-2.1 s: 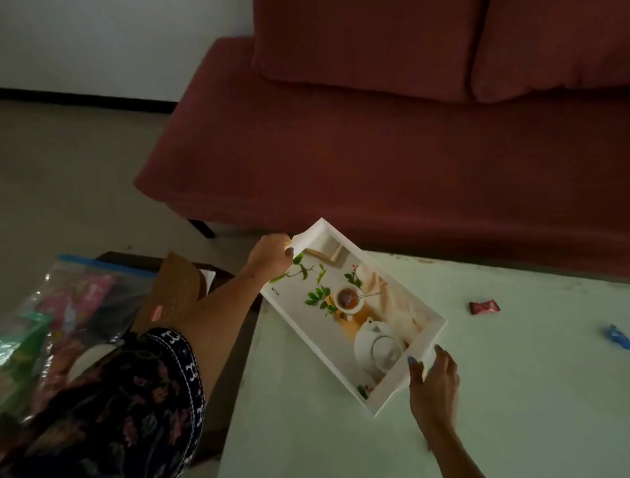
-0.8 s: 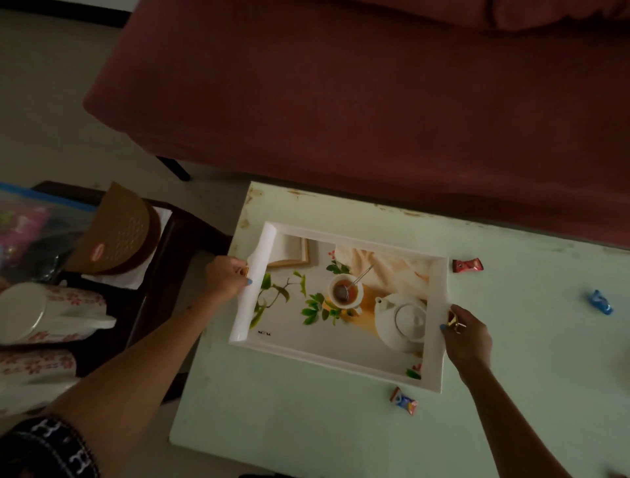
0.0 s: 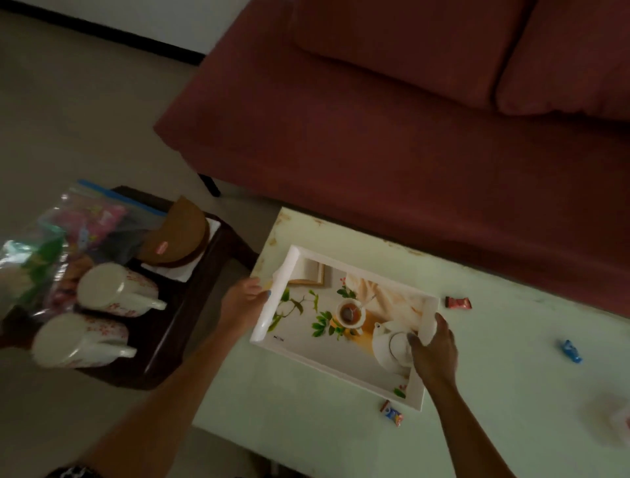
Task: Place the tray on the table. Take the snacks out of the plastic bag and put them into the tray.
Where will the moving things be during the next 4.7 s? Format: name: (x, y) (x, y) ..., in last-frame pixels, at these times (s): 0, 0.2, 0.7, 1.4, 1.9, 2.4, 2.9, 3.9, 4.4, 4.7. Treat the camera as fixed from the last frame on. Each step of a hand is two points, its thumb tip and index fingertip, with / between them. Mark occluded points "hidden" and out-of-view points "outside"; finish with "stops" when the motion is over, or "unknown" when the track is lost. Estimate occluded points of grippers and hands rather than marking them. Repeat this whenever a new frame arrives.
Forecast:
clear zip bag with blue seal: (74, 246) (74, 246) (74, 246) (94, 252) (46, 190) (212, 272) (346, 371) (377, 401) (375, 412) (392, 409)
pink and orange snack packet: hidden hidden hidden hidden hidden hidden hidden hidden (381, 363) (389, 381)
pink and green snack packet: (91, 222) (91, 222) (91, 222) (91, 215) (43, 150) hidden hidden hidden hidden hidden
black and orange snack packet: (71, 276) (71, 276) (71, 276) (102, 274) (32, 235) hidden hidden hidden hidden hidden
green snack packet: (34, 268) (34, 268) (34, 268) (57, 264) outside hidden hidden hidden hidden hidden
left hand: (263, 296)/(255, 286) (201, 332)/(200, 316) outside/(3, 345) (10, 281)/(52, 289) outside/(11, 228) (167, 184)/(179, 217) (370, 316)/(354, 315) (403, 374)/(383, 405) (338, 370)/(349, 349) (319, 377)/(337, 334)
right hand: (407, 334)/(435, 313) (360, 309)/(388, 286) (129, 233)/(155, 213) (126, 205)/(140, 211) (41, 136)/(61, 130) (187, 207)/(192, 209) (396, 319)/(385, 336) (406, 371)/(402, 387) (451, 394)/(457, 374) (496, 422)/(502, 382)

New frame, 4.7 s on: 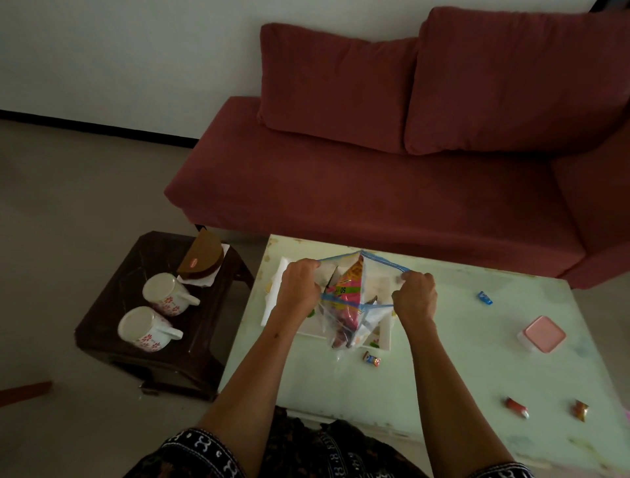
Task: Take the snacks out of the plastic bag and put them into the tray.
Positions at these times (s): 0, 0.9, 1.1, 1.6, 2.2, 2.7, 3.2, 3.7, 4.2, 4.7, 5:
clear zip bag with blue seal: (352, 301) (348, 316) (343, 318) (341, 278) (341, 263) (345, 275) (353, 286) (358, 284) (355, 287) (326, 276) (324, 278)
pink and orange snack packet: (349, 291) (348, 314) (345, 313) (407, 226) (384, 286) (385, 276) stops
pink and green snack packet: hidden hidden hidden hidden (320, 262) (326, 267) (335, 285) (343, 300) (367, 268) (391, 281) (382, 314)
black and orange snack packet: hidden hidden hidden (333, 295) (335, 276) (340, 284) hidden hidden hidden (326, 280) (316, 285)
left hand: (311, 280)/(317, 261) (327, 296)/(333, 285) (322, 294)/(329, 283) (306, 271)/(308, 259) (305, 269)/(309, 255) (315, 271)/(319, 263) (315, 279)/(320, 264) (328, 273)/(330, 260) (327, 276)/(326, 264) (294, 273)/(295, 256) (285, 276)/(286, 259)
right hand: (403, 295)/(406, 279) (348, 293)/(356, 300) (346, 301)/(357, 298) (429, 226)/(425, 216) (396, 292)/(391, 288) (353, 270)/(349, 266) (322, 302)/(317, 301) (356, 298)/(361, 290) (386, 252)/(387, 247) (414, 279)/(407, 274) (397, 308)/(392, 304)

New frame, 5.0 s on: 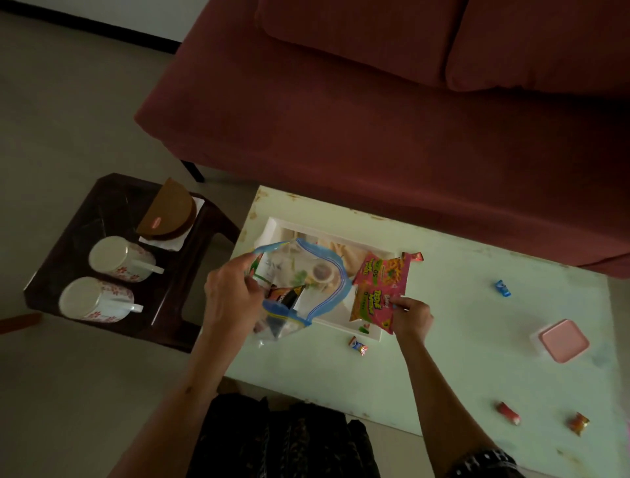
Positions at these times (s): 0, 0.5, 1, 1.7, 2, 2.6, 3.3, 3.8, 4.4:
clear zip bag with blue seal: (297, 289) (313, 301) (338, 322) (295, 266) (273, 251) (277, 260) (298, 268) (279, 269) (228, 225)
black and orange snack packet: (283, 299) (302, 309) (316, 309) (386, 252) (393, 250) (367, 265) (361, 265) stops
green snack packet: hidden hidden hidden hidden hidden (247, 249) (264, 244) (277, 239) (358, 262)
left hand: (247, 276)/(252, 250) (266, 286)/(276, 260) (295, 293)/(301, 266) (255, 252)/(261, 231) (231, 242)/(233, 220) (225, 244)/(234, 220) (256, 242)/(258, 215) (246, 235)/(253, 227) (178, 214)/(182, 188)
right hand: (395, 306)/(390, 299) (411, 289)/(415, 285) (315, 322)/(323, 323) (438, 238)/(437, 224) (413, 255)/(407, 238) (387, 264)/(396, 256) (268, 248)/(277, 257) (280, 232)/(296, 246) (364, 254)/(367, 264)

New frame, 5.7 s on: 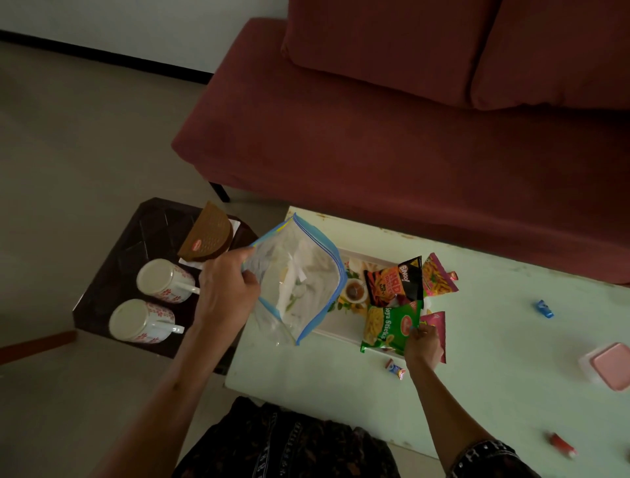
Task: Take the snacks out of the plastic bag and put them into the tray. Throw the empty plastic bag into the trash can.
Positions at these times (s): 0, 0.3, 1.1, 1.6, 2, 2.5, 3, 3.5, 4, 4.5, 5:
clear zip bag with blue seal: (295, 279) (298, 283) (366, 304) (351, 372) outside outside outside outside outside outside outside
left hand: (247, 271)/(251, 243) (251, 273)/(253, 246) (315, 301)/(334, 293) (381, 363)/(326, 314) outside outside outside outside outside outside outside
right hand: (410, 324)/(416, 329) (402, 312)/(432, 312) unknown

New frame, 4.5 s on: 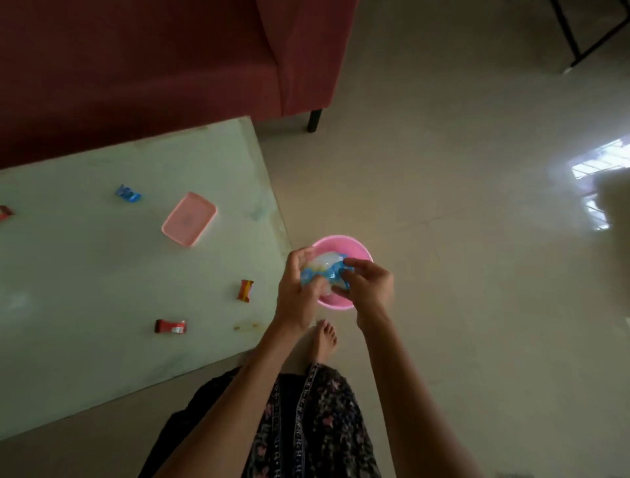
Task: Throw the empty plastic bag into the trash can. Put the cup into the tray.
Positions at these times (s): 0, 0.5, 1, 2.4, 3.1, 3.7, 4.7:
clear zip bag with blue seal: (326, 271) (341, 268) (337, 261) (337, 261) hidden hidden hidden
left hand: (324, 278)/(319, 252) (316, 259)/(320, 254) (309, 256)/(312, 251) outside outside outside outside
right hand: (339, 273)/(342, 265) (345, 279)/(341, 264) (347, 270)/(337, 257) outside outside outside outside

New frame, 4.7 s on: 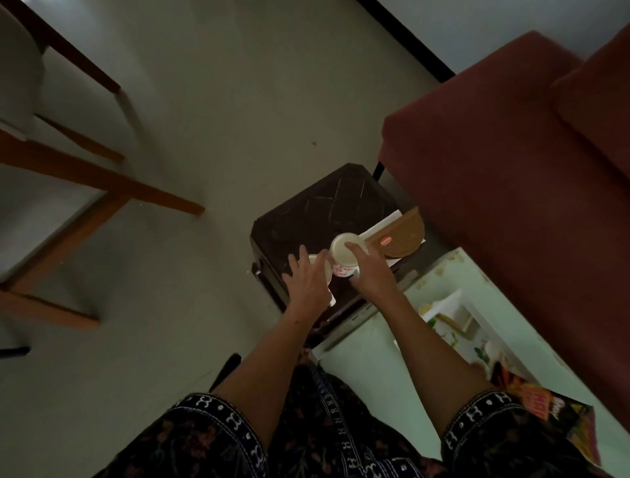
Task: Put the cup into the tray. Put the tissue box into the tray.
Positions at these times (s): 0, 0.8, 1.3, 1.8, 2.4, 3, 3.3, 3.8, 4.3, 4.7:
white floral mug: (318, 273) (327, 290) (410, 364) (465, 383) (469, 389) (472, 394) (467, 394) stops
white floral mug: (346, 253) (350, 265) (446, 337) (485, 355) (484, 361) (491, 364) stops
left hand: (329, 295)/(324, 249) (333, 309)/(331, 269) (422, 398)/(417, 346) (475, 410)/(475, 366) (472, 413)/(479, 374) (483, 420)/(479, 376) (479, 395)/(464, 368) (432, 351)/(420, 332) (385, 261)/(383, 249) (365, 257)/(362, 243)
right hand: (357, 275)/(347, 242) (349, 284)/(348, 245) (453, 366)/(445, 316) (491, 379)/(484, 336) (483, 379)/(483, 344) (502, 386)/(501, 349) (524, 396)/(520, 377) (506, 368)/(502, 356) (404, 266)/(404, 261) (395, 244)/(399, 249)

